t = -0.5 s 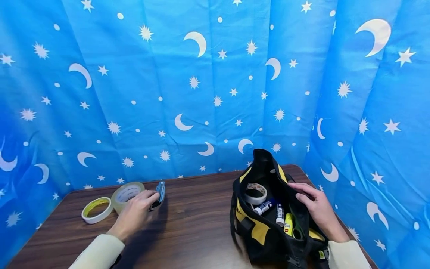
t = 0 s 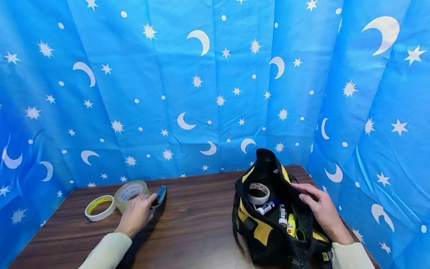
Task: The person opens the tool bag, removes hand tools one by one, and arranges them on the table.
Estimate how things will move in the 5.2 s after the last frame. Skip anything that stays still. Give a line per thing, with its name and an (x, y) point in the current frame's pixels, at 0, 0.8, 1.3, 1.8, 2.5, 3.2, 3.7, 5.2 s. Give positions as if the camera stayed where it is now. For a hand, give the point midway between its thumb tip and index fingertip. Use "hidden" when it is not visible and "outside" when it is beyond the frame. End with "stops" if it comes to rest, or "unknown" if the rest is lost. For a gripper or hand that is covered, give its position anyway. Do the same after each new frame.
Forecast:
blue utility knife: (160, 197) (160, 199) (162, 199) (166, 196) (169, 196) stops
white tape roll: (258, 193) (258, 193) (258, 193) (258, 193) (258, 193) (258, 193) (263, 192) (266, 169)
left hand: (149, 201) (150, 205) (150, 202) (157, 204) (203, 186) (259, 192) (249, 197) (252, 179)

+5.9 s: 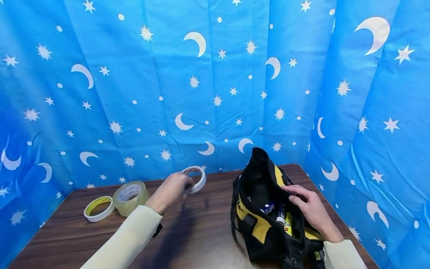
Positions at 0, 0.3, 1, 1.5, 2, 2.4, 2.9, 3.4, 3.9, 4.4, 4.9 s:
white tape roll: (193, 179) (185, 193) stops
blue-capped glue stick: (267, 208) (267, 208) (267, 208) (267, 208) (267, 208) (267, 208) (272, 205) (275, 203) (266, 177) (231, 158) (211, 185)
left hand: (184, 188) (175, 199) (179, 194) (236, 183) (264, 203) (252, 203) (254, 205) (258, 204) (253, 185) (222, 162) (203, 188)

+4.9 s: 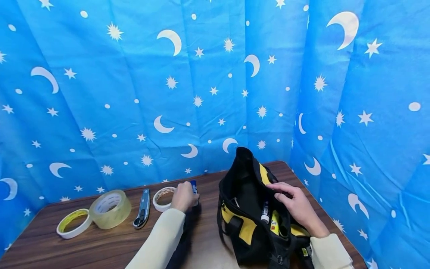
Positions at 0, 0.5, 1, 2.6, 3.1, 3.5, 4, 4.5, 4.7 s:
blue-capped glue stick: (194, 189) (191, 193) (189, 197) stops
orange tape roll: hidden hidden hidden hidden hidden hidden (253, 197) (215, 162) (201, 171)
left hand: (187, 193) (186, 196) (187, 173) unknown

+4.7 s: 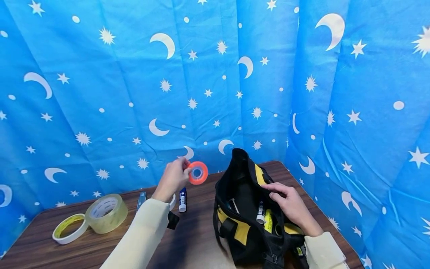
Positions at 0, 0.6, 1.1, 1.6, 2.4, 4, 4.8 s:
orange tape roll: (197, 173) (202, 196) stops
black utility knife: (234, 206) (234, 206) (234, 206) (234, 206) hidden hidden (212, 169)
left hand: (184, 168) (188, 189) (190, 190) (215, 162) (227, 211) (233, 209) (208, 171)

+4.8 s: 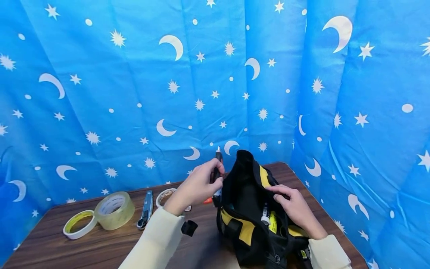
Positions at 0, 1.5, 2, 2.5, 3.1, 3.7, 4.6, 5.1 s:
black utility knife: (218, 176) (71, 268) (70, 263) (68, 258) stops
left hand: (213, 175) (71, 267) unknown

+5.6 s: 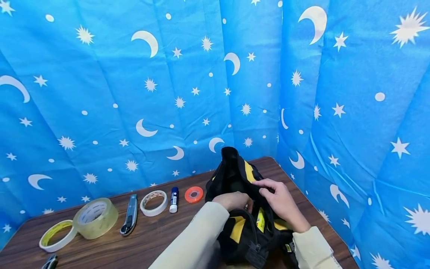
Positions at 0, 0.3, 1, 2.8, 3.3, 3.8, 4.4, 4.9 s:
blue-capped glue stick: (248, 207) (243, 203) (202, 170) outside outside stops
left hand: (238, 211) (231, 199) (187, 176) outside (89, 246) (156, 220) (232, 203) (241, 214)
right hand: (246, 184) (246, 184) (244, 186) (240, 189) (240, 190) (241, 189) (242, 188) (245, 186)

